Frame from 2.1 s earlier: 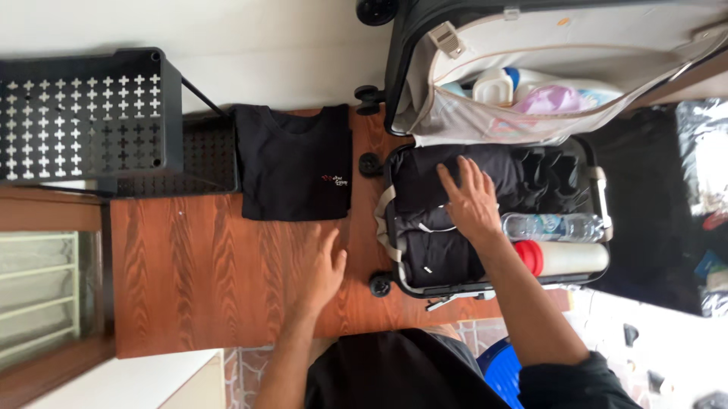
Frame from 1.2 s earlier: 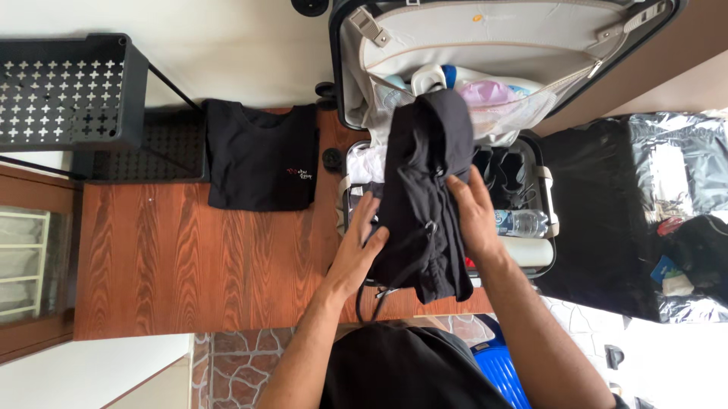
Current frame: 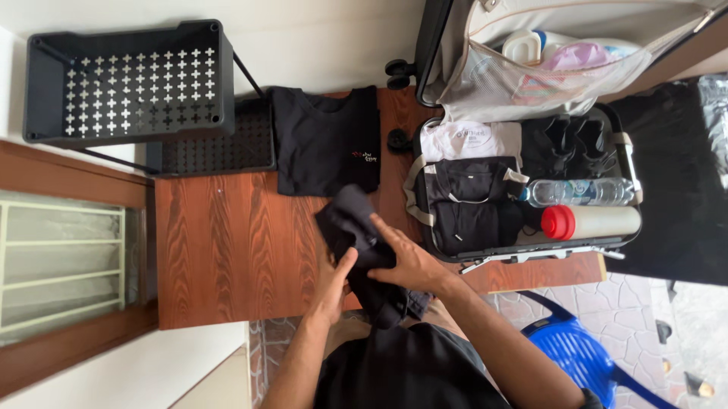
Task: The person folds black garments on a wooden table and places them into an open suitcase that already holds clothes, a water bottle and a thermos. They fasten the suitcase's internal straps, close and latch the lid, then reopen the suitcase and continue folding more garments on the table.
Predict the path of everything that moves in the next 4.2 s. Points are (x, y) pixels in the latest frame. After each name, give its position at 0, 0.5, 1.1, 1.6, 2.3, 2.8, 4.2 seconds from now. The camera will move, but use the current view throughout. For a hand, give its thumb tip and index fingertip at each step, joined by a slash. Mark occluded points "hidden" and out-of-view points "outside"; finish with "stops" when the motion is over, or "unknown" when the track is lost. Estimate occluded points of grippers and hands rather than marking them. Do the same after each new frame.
black drawstring garment: (369, 252) (328, 250) (336, 259) (338, 244) (341, 241) (345, 244) (334, 140)
left hand: (353, 251)/(345, 238) (298, 245)/(318, 240) (314, 261)/(312, 286) (333, 246)/(323, 231) (338, 260)/(318, 211) (324, 257)/(288, 231) (296, 159)/(291, 120)
right hand: (371, 276)/(374, 213) (367, 259)/(382, 234) (367, 251)/(378, 230) (378, 239)/(379, 227) (358, 263)/(377, 219) (376, 260)/(398, 243) (363, 161)/(380, 119)

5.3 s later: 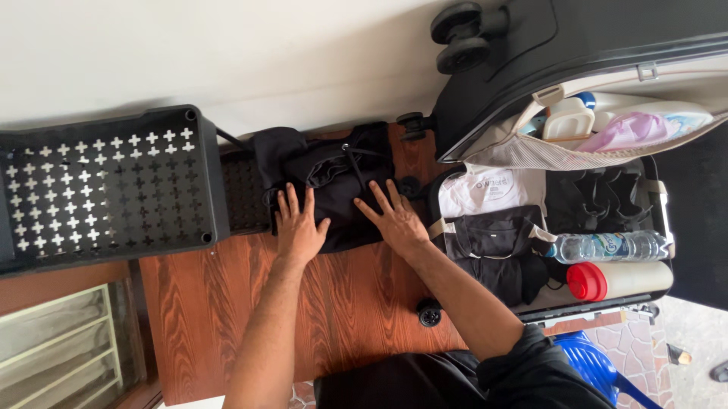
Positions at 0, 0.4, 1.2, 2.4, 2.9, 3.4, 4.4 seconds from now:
black jersey with white trim and red print: (494, 234) (494, 234) (494, 234) (484, 230) (487, 241) (493, 255) (508, 283)
left hand: (328, 221)/(308, 185) (323, 224)/(310, 197) (356, 302)/(347, 276) (457, 309)/(443, 286) (475, 301)/(462, 281) (479, 265)/(466, 264) (504, 285)/(493, 262)
right hand: (389, 218)/(354, 197) (399, 232)/(380, 211) (461, 301)/(455, 283) (519, 242)/(512, 229) (511, 261)/(513, 218) (525, 297)/(528, 287) (539, 274)/(522, 242)

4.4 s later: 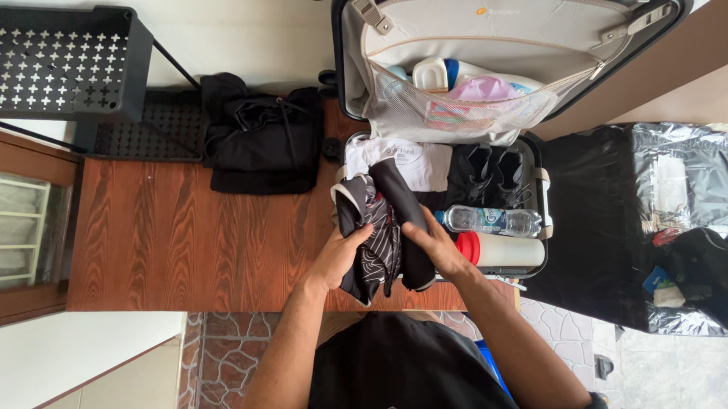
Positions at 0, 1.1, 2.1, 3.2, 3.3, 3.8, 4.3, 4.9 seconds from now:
black jersey with white trim and red print: (382, 231) (268, 267) (237, 256) (249, 256) (248, 255) (234, 255) (240, 256) (276, 245)
left hand: (370, 225)/(374, 211) (237, 272)/(238, 254) (270, 265)/(272, 257) (288, 254)/(292, 250) (280, 251)/(283, 243) (211, 256)/(196, 231) (216, 265)/(190, 234) (223, 288)/(239, 260)
right hand: (407, 224)/(410, 204) (296, 251)/(315, 245) (283, 269)/(287, 255) (309, 252)/(318, 247) (299, 249)/(315, 241) (272, 277)/(287, 251) (292, 279)/(302, 248) (269, 299)/(279, 273)

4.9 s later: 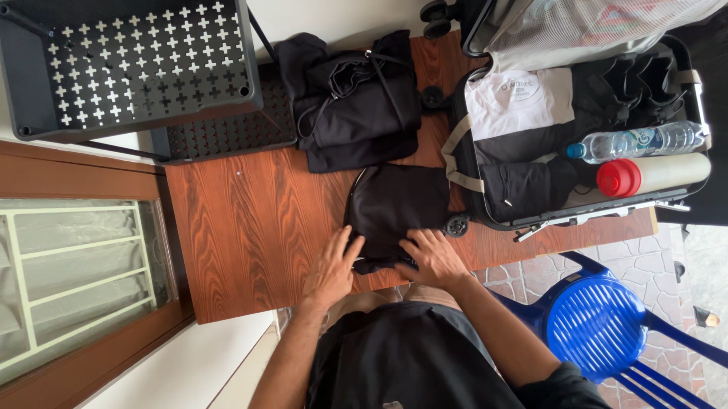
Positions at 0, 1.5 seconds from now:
black jersey with white trim and red print: (396, 212) (360, 129)
left hand: (346, 266)/(358, 236) (306, 115)/(300, 117)
right hand: (400, 269)/(402, 240) (408, 96)/(411, 97)

